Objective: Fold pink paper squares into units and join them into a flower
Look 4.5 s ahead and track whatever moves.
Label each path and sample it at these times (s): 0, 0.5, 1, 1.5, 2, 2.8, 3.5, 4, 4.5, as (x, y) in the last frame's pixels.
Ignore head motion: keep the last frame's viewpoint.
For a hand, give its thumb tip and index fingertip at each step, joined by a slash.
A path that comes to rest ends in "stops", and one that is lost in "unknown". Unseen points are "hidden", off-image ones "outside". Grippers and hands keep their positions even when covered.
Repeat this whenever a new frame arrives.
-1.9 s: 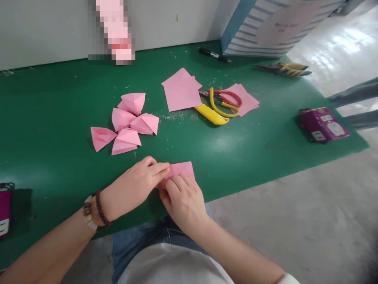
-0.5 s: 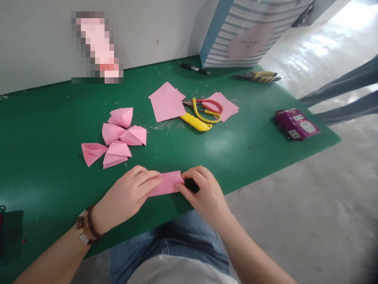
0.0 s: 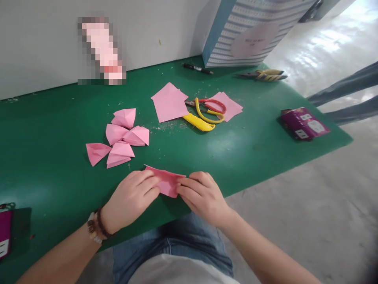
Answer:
pink paper square: (165, 181) (166, 172) (163, 168) stops
left hand: (155, 189)/(159, 190) (158, 187)/(159, 188) (157, 186)/(163, 184) (157, 188)/(168, 181) (156, 189)/(168, 181) (156, 190)/(170, 181) (153, 187)/(165, 184) (153, 187)/(167, 181) (148, 186)/(165, 179)
right hand: (181, 188)/(176, 190) (180, 190)/(173, 188) (173, 178)/(169, 180) (174, 177)/(167, 178) (173, 176)/(167, 178) (174, 176)/(166, 177) (167, 197)/(163, 187) (174, 203)/(167, 206) (174, 211)/(166, 201)

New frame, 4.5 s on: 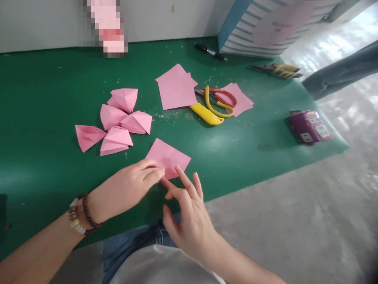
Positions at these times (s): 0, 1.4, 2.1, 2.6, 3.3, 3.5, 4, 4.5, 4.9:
pink paper square: (167, 160) (165, 162) (174, 163) (169, 160) stops
left hand: (146, 179)/(164, 173) (148, 179)/(167, 174) (160, 195)/(165, 182) (159, 197)/(169, 182) (163, 199)/(174, 180) (162, 199)/(173, 181) (163, 200)/(173, 181) (164, 202)/(174, 181) (163, 201)/(171, 183)
right hand: (173, 207)/(166, 196) (183, 174)/(176, 170) (186, 181)/(178, 182) (174, 169)/(172, 169) (174, 167)/(172, 169) (175, 166)/(172, 168) (175, 165)/(174, 166) (184, 167)/(183, 166) (183, 207)/(183, 198)

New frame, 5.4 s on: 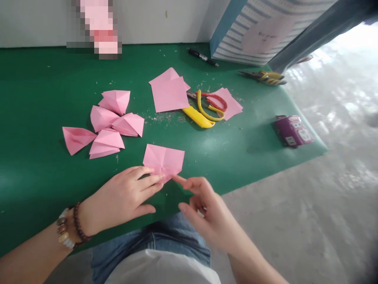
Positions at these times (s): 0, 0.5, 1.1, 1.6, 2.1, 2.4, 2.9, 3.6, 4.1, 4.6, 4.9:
left hand: (154, 205)/(165, 184) (151, 203)/(167, 176) (152, 206)/(163, 175) (148, 204)/(156, 186) (146, 206)/(155, 184) (150, 211)/(158, 185) (152, 211)/(162, 183) stops
right hand: (181, 202)/(185, 191) (180, 177)/(178, 179) (164, 184)/(164, 188) (185, 169)/(176, 170) (172, 179)/(165, 177) (166, 170)/(162, 165) (166, 167)/(161, 164) (167, 166)/(161, 163) (182, 178)/(178, 172) (171, 209)/(172, 201) (186, 189)/(190, 182)

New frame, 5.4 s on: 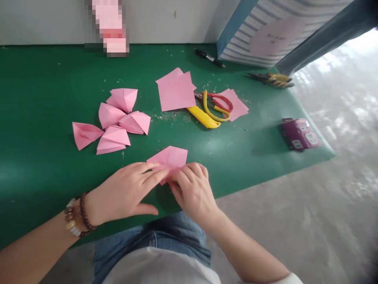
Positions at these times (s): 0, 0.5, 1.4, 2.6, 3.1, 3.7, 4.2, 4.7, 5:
pink paper square: (168, 163) (168, 162) (165, 166) (160, 162) stops
left hand: (157, 208)/(168, 173) (157, 208)/(166, 173) (153, 197)/(158, 177) (153, 204)/(164, 178) (153, 204)/(163, 179) (153, 204)/(162, 181) stops
right hand: (172, 178)/(170, 183) (166, 183)/(166, 189) (183, 170)/(178, 171) (170, 165)/(169, 168) (171, 162)/(170, 168) (170, 162)/(169, 166) (178, 202)/(176, 197) (188, 183)/(190, 179) (189, 185)/(191, 183)

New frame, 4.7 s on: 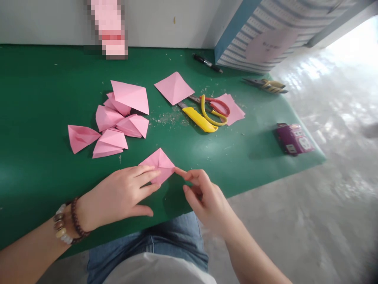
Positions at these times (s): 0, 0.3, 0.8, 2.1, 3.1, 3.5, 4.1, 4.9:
pink paper square: (158, 166) (158, 166) (159, 167) (158, 166) (142, 163) (139, 155) (142, 139) (140, 147)
left hand: (150, 209)/(160, 185) (148, 209)/(161, 187) (150, 210)/(166, 175) (152, 212)/(166, 182) (145, 170)/(127, 138) (127, 162)/(128, 129) (130, 142)/(129, 133) (147, 153)/(144, 140)
right hand: (186, 187)/(188, 184) (187, 190)/(189, 188) (166, 175)/(167, 178) (170, 167)/(171, 158) (143, 139)/(144, 142) (151, 135)/(155, 135) (150, 139)/(153, 144) (157, 133)/(149, 117)

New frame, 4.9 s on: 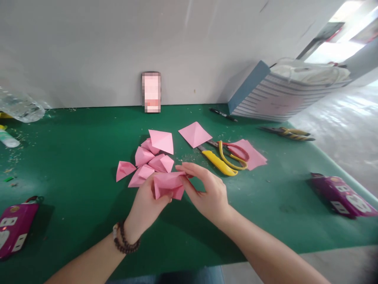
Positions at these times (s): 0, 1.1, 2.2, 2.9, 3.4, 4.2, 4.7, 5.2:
pink paper square: (169, 185) (167, 178) (167, 185) (175, 185) (177, 189) (174, 186) (173, 191) (180, 199)
left hand: (173, 189)/(171, 177) (166, 176)/(167, 169) (165, 178)/(166, 172) (163, 186)/(172, 183) (180, 197)/(178, 201) (174, 193)/(183, 193) (174, 191)/(180, 195) (165, 194)/(175, 178)
right hand: (184, 175)/(180, 166) (179, 178)/(178, 161) (180, 183)/(167, 181) (183, 182)/(172, 183) (182, 183)/(175, 178) (185, 182)/(173, 166) (183, 186)/(171, 168) (177, 185)/(175, 180)

